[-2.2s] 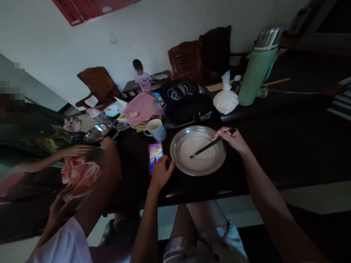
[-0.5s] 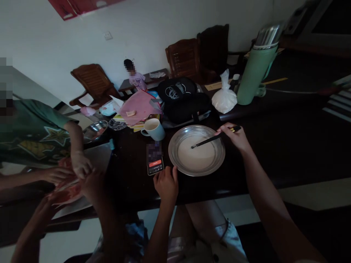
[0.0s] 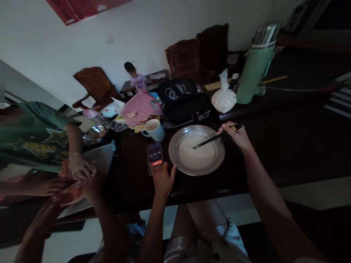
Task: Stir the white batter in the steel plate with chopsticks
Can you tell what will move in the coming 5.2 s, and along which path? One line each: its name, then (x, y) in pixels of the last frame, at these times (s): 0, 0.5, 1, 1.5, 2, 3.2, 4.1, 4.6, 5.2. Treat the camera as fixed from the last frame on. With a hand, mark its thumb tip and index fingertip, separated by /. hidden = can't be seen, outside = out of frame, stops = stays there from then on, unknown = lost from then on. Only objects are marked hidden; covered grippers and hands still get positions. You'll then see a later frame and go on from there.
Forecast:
black chopsticks: (217, 137) (214, 143) (213, 140) (217, 137) (216, 141) (216, 142) (211, 140) (215, 136) (215, 142)
left hand: (174, 166)/(171, 170) (174, 165)/(170, 171) (176, 164)/(165, 163) (175, 163)/(165, 165) (173, 160)/(164, 163) (171, 161)/(172, 168) (173, 164)/(174, 167) (172, 159)/(173, 167) (173, 160)/(178, 163)

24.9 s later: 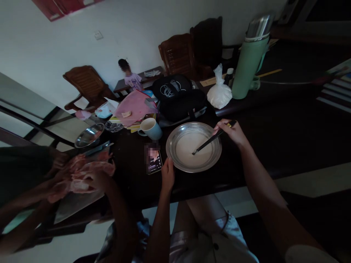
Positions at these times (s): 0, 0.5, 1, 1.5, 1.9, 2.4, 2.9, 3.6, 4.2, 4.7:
black chopsticks: (214, 137) (211, 140) (209, 139) (207, 138) (208, 139) (209, 137) (212, 133) (212, 139) (208, 137) (210, 135)

